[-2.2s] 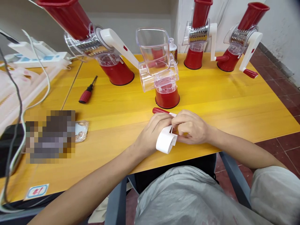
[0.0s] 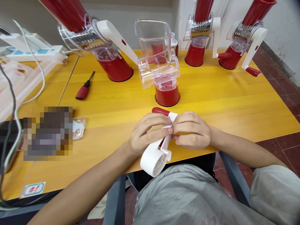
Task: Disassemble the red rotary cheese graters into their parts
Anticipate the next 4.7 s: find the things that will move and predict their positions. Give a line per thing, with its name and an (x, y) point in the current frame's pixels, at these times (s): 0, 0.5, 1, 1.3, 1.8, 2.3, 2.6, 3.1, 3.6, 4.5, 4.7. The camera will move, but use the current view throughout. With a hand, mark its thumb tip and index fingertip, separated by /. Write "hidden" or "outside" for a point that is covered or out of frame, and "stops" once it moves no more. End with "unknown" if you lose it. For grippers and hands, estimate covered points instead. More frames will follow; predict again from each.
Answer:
white crank handle with red grip: (158, 144) (159, 142) (162, 140) (165, 139) (164, 134) (164, 125) (156, 136) (152, 137) (152, 136) (156, 111) (156, 111)
white crank arm cover: (166, 145) (166, 144) (168, 142) (172, 143) (175, 133) (169, 117) (166, 126) (164, 133) (163, 132) (165, 113) (165, 113)
left hand: (168, 140)/(173, 134) (167, 137)/(176, 127) (170, 132)/(176, 119) (171, 133)/(176, 118) (172, 132)/(172, 111) (172, 128)/(166, 105) (166, 120)/(172, 112) (173, 117)/(167, 130) (173, 118)/(168, 130) (172, 121)/(169, 108) (173, 121)/(168, 109)
right hand: (173, 140)/(176, 141) (172, 141)/(175, 142) (172, 144)/(174, 144) (173, 138)/(176, 140) (172, 139)/(177, 128) (168, 122)/(166, 118) (173, 123)/(176, 115) (170, 130)/(173, 128) (170, 130)/(173, 129) (169, 127)/(168, 112) (170, 128)/(166, 114)

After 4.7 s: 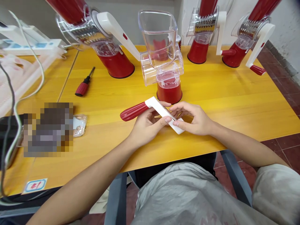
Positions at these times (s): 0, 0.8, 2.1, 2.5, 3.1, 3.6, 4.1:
white crank handle with red grip: (158, 109) (157, 110) (158, 128) (160, 133) (161, 136) (164, 134) (163, 115)
white crank arm cover: (168, 111) (168, 114) (176, 125) (175, 125) (174, 129) stops
left hand: (176, 119)/(170, 107) (172, 120)/(171, 100) (173, 137)/(175, 108) (173, 134)/(178, 114) (176, 134)/(180, 118) (173, 133)/(184, 124) (171, 132)/(171, 107)
right hand: (172, 126)/(168, 111) (173, 120)/(169, 110) (172, 133)/(175, 121) (173, 131)/(179, 125) (175, 130)/(180, 127) (174, 132)/(179, 127) (172, 133)/(171, 120)

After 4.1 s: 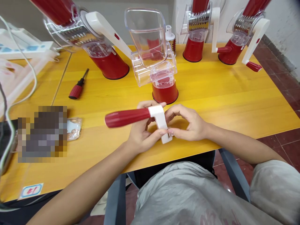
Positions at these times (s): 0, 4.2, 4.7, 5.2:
white crank arm cover: (168, 129) (161, 120) (162, 120) (163, 111)
right hand: (168, 134)/(166, 121) (167, 112)/(169, 114) (167, 111)/(169, 113) (172, 105)/(169, 100)

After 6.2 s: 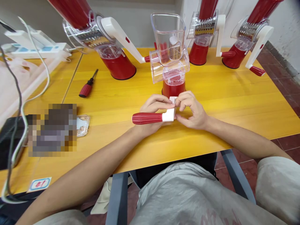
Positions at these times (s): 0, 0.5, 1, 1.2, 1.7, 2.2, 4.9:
white crank handle with red grip: (164, 116) (163, 113) (158, 100) (156, 98) (162, 111) (116, 100) (103, 97)
white crank arm cover: (174, 113) (178, 115) (181, 107) (180, 113) (178, 116) (176, 119) (114, 105)
clear plastic grater housing: (170, 51) (170, 51) (170, 51) (170, 51) (170, 51) (170, 51) (155, 68)
red grater base: (174, 88) (174, 88) (174, 88) (174, 88) (174, 88) (174, 88) (166, 107)
left hand: (177, 120)/(174, 107) (177, 121)/(174, 108) (170, 108)/(165, 98) (162, 102)/(161, 94) (171, 101)/(167, 108) (125, 91)/(115, 101) (174, 105)/(162, 88)
right hand: (176, 114)/(179, 110) (175, 118)/(182, 117) (174, 113)/(175, 102) (173, 118)/(171, 104) (170, 118)/(166, 102) (171, 119)/(166, 108) (177, 104)/(179, 97)

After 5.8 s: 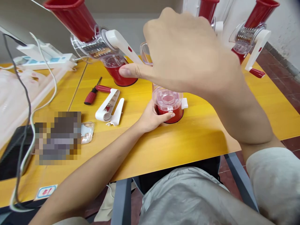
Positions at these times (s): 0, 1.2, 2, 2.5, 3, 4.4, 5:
white crank handle with red grip: (107, 104) (107, 104) (107, 104) (107, 104) (108, 101) (84, 104) (84, 104)
clear plastic grater housing: (165, 94) hidden (217, 81) (202, 93) (142, 90) (103, 80) (103, 80)
red grater base: (170, 112) (170, 106) (172, 77) (176, 68) stops
red and black screwdriver: (93, 94) (93, 94) (93, 94) (93, 94) (93, 94) (55, 91) (58, 88)
left hand: (178, 114)/(170, 95) (178, 118)/(166, 90) (178, 84)/(169, 65) (184, 65)/(166, 52) (121, 106)/(110, 93) (76, 95)/(34, 72) (170, 116)/(175, 118)

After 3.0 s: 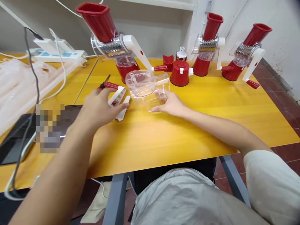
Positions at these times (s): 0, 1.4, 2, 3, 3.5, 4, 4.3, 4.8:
white crank handle with red grip: (116, 97) (99, 96) stops
clear plastic grater housing: (149, 89) (117, 77) stops
assembled red rotary grater: (116, 49) (116, 49) (116, 49) (116, 44) (133, 57) (162, 78) (184, 95) (182, 99)
red and black screwdriver: (103, 85) (73, 83) (75, 80) stops
left hand: (126, 103)/(117, 90) (90, 88)/(58, 65) (172, 116)/(176, 118) (172, 115)/(167, 118) (172, 112)/(173, 114) (139, 97)/(127, 80) (165, 120)/(154, 85) (171, 119)/(166, 107)
right hand: (149, 111)/(152, 94) (155, 96)/(150, 82) (163, 82)/(164, 82) (118, 54)/(126, 34) unknown

